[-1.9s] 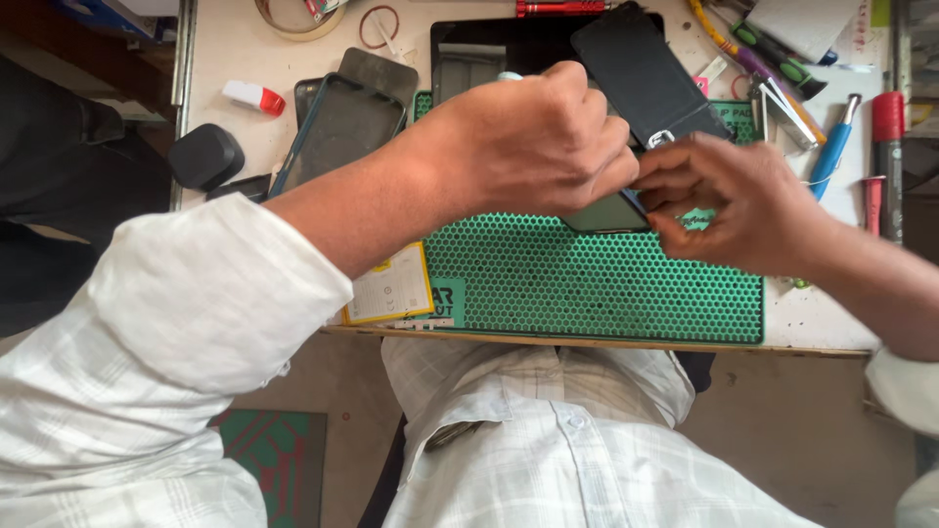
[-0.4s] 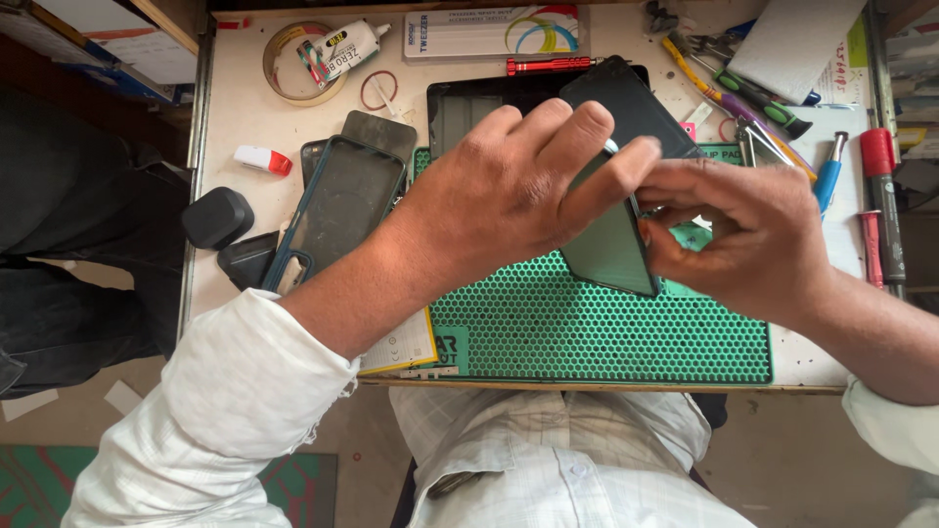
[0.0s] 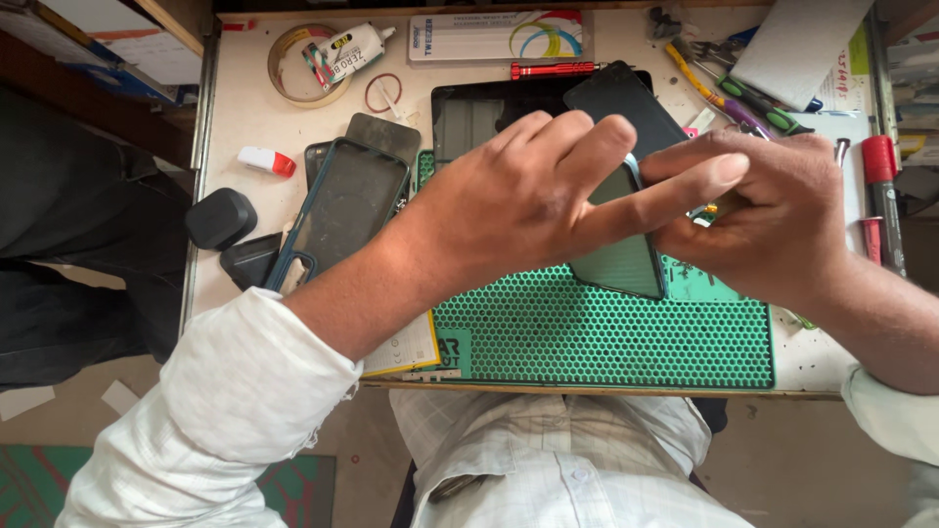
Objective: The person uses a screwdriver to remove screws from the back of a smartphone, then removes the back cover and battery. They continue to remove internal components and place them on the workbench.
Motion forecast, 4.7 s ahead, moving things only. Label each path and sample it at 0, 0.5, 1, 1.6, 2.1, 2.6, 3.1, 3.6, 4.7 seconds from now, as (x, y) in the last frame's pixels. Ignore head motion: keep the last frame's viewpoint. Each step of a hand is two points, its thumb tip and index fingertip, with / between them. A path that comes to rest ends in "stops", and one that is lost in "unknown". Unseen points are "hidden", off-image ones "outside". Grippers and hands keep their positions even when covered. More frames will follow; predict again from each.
smartphone body with battery: (616, 242) (606, 216) (627, 226) (654, 239) (660, 261) (639, 274) (554, 290) (540, 275) (483, 344)
blue phone midframe with silver panel: (624, 239) (613, 213) (630, 221) (654, 218) (666, 242) (643, 254) (554, 283) (540, 266) (483, 344)
left hand: (593, 182)/(700, 183) (647, 269)/(572, 97) (679, 280)/(591, 135) (658, 299)/(643, 188) (620, 287)/(636, 195) (575, 280)/(609, 200) (534, 255)/(551, 230) (472, 248)/(452, 167) (471, 425)/(406, 253)
right hand: (660, 200)/(660, 174) (652, 213)/(666, 177) (682, 194)/(688, 169) (731, 249)/(761, 229) (728, 277)/(735, 224) (767, 304)/(754, 234) (676, 362)/(671, 323) (642, 357)/(617, 301) (574, 462)/(585, 399)

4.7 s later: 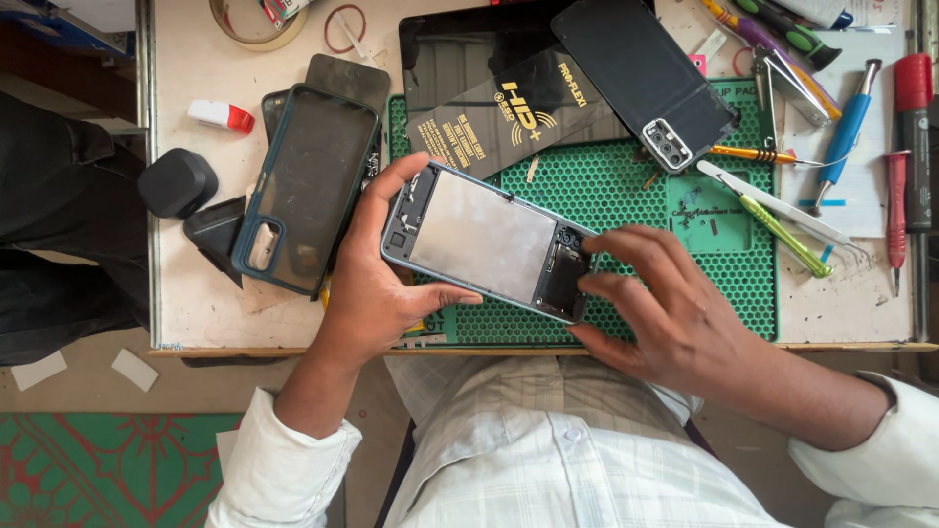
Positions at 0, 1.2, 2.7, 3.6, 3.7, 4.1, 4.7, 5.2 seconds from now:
smartphone body with battery: (491, 241) (553, 227) (551, 237) (518, 205) (519, 206) (518, 221) (486, 232) (450, 242)
blue phone midframe with silver panel: (491, 241) (553, 227) (551, 238) (517, 208) (518, 209) (517, 221) (525, 205) (584, 154)
black and silver motherboard cover plate: hidden hidden hidden hidden hidden hidden (432, 196) (385, 203)
left hand: (485, 305)/(423, 164) (544, 237)/(525, 190) (543, 253)/(526, 196) (544, 268)/(505, 182) (543, 280)/(511, 188) (545, 309)/(444, 130) (532, 295)/(409, 151) (501, 300)/(348, 171)
right hand: (570, 339)/(578, 281) (602, 187)/(582, 169) (585, 176)/(584, 169) (552, 318)/(581, 179) (554, 319)/(579, 182) (571, 320)/(575, 202) (578, 314)/(567, 218) (596, 286)/(609, 199)

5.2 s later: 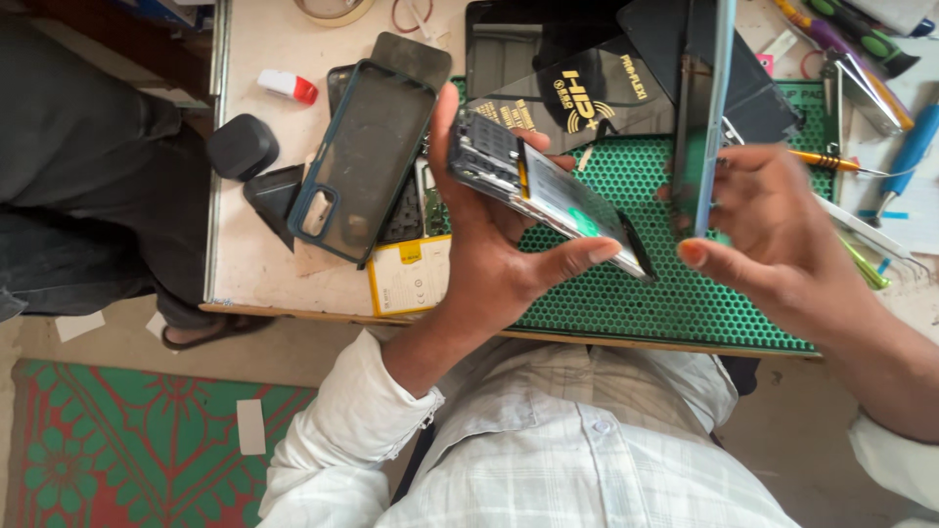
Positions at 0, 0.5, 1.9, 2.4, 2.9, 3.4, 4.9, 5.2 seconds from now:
smartphone body with battery: (549, 194) (600, 241) (641, 304) (643, 309) (654, 316) (650, 312) (661, 381) (682, 396)
blue phone midframe with silver panel: (704, 110) (755, 52) (799, 79) stops
black and silver motherboard cover plate: (487, 148) (558, 153) (636, 206) (639, 210) (649, 217) (642, 211) (667, 245) (719, 194)
left hand: (599, 256)/(449, 116) (619, 308)/(536, 101) (646, 316)/(649, 157) (644, 321)/(648, 161) (664, 329)/(663, 167) (670, 320)/(665, 152) (672, 370)/(683, 204) (690, 398)/(735, 276)
right hand: (689, 256)/(710, 168) (758, 165)/(845, 85) (660, 274)/(662, 246) (660, 276)/(668, 250) (681, 265)/(682, 255) (758, 242)/(762, 231) (771, 276)/(809, 285) (807, 176)/(837, 145)

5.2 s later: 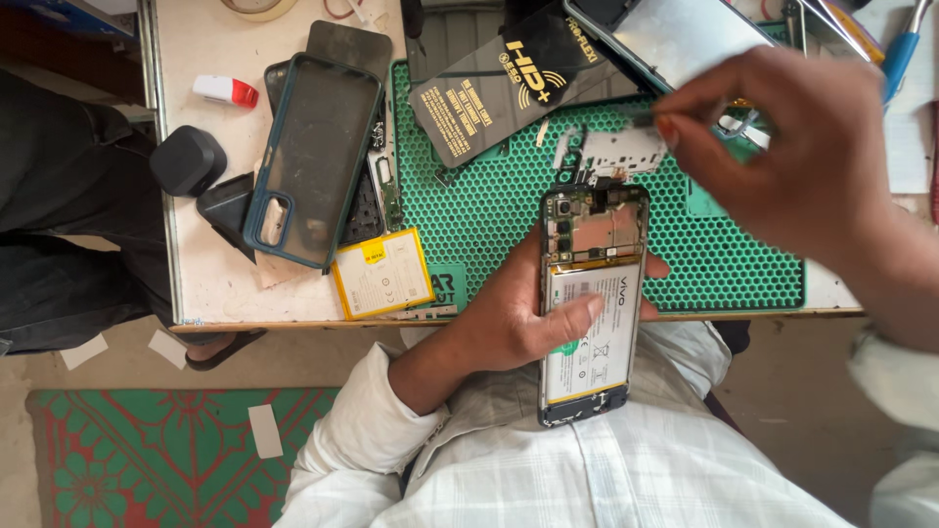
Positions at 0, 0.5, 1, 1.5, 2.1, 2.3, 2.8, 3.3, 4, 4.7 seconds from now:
smartphone body with battery: (591, 305) (591, 332) (566, 322) (570, 311) (575, 320) (578, 319) (515, 211) (515, 219) (520, 230) (513, 243)
black and silver motherboard cover plate: (616, 150) (633, 173) (692, 107) (657, 139) stops
left hand: (593, 304)/(624, 211) (600, 313)/(624, 228) (574, 301)/(592, 197) (583, 298)/(581, 194) (587, 304)/(598, 201) (592, 301)/(588, 197) (436, 226)/(477, 130) (454, 254)/(465, 137) (465, 299)/(470, 149) (466, 321)/(452, 157)
right hand: (658, 129)/(672, 104) (624, 206)/(612, 192) (664, 109)/(678, 92) (636, 262)/(631, 242) (626, 270)/(616, 258) (623, 267)/(618, 255) (558, 302)/(553, 239) (538, 289)/(548, 259) (542, 289)/(557, 279) (538, 302)/(556, 276)

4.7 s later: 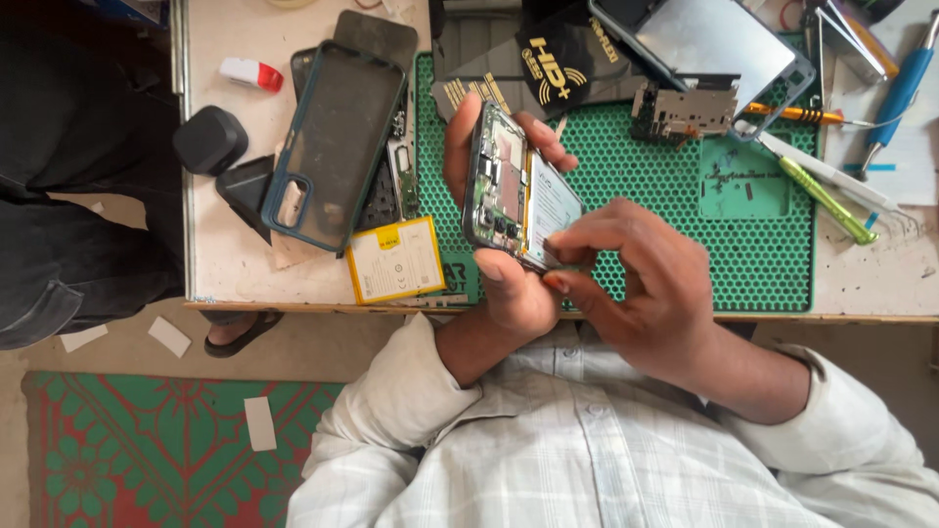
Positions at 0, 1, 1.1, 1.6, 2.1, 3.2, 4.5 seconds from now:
smartphone body with battery: (531, 198) (529, 183) (526, 184) (525, 224) (523, 182) (534, 185) (569, 166)
left hand: (476, 272)/(468, 102) (458, 228)/(477, 99) (456, 228)/(472, 101) (485, 299)/(443, 156) (516, 237)/(473, 128) (526, 249)/(518, 219) (550, 228)/(573, 151)
right hand: (554, 271)/(575, 241) (560, 271)/(574, 233) (564, 279)/(571, 240) (588, 278)/(584, 255) (558, 267)/(563, 248) (554, 251)/(553, 239) (560, 259)/(574, 224)

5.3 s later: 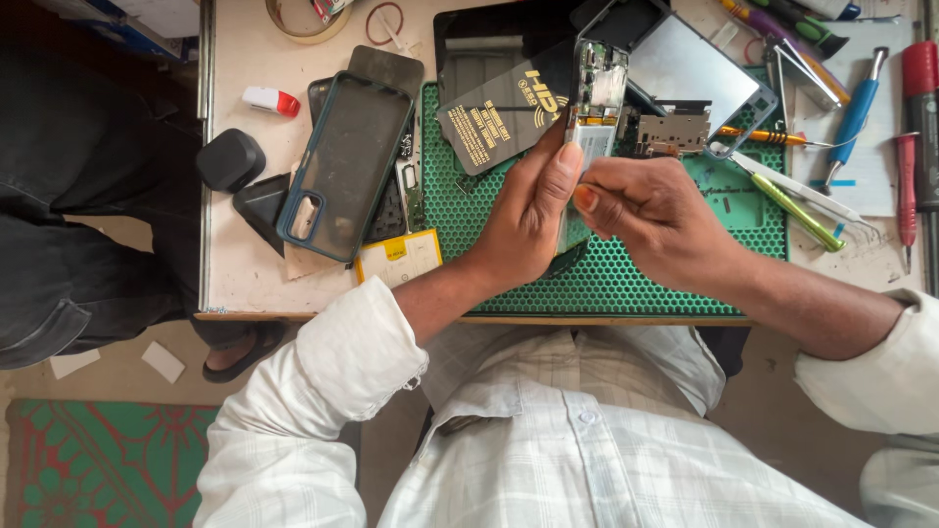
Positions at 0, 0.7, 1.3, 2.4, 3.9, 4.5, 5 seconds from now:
smartphone body with battery: (587, 154) (585, 150) (588, 143) (611, 140) (586, 141) (577, 148) (583, 141)
left hand: (569, 155)/(596, 112) (557, 157)/(571, 92) (601, 184)/(581, 105) (589, 172)/(604, 105) (579, 120)/(602, 146) (578, 127)/(594, 154) (571, 124)/(606, 109)
right hand: (579, 195)/(583, 220) (584, 216)/(600, 205) (578, 230)/(591, 196) (594, 220)/(605, 199) (583, 172)/(584, 190) (589, 174)/(579, 194) (581, 159)/(584, 182)

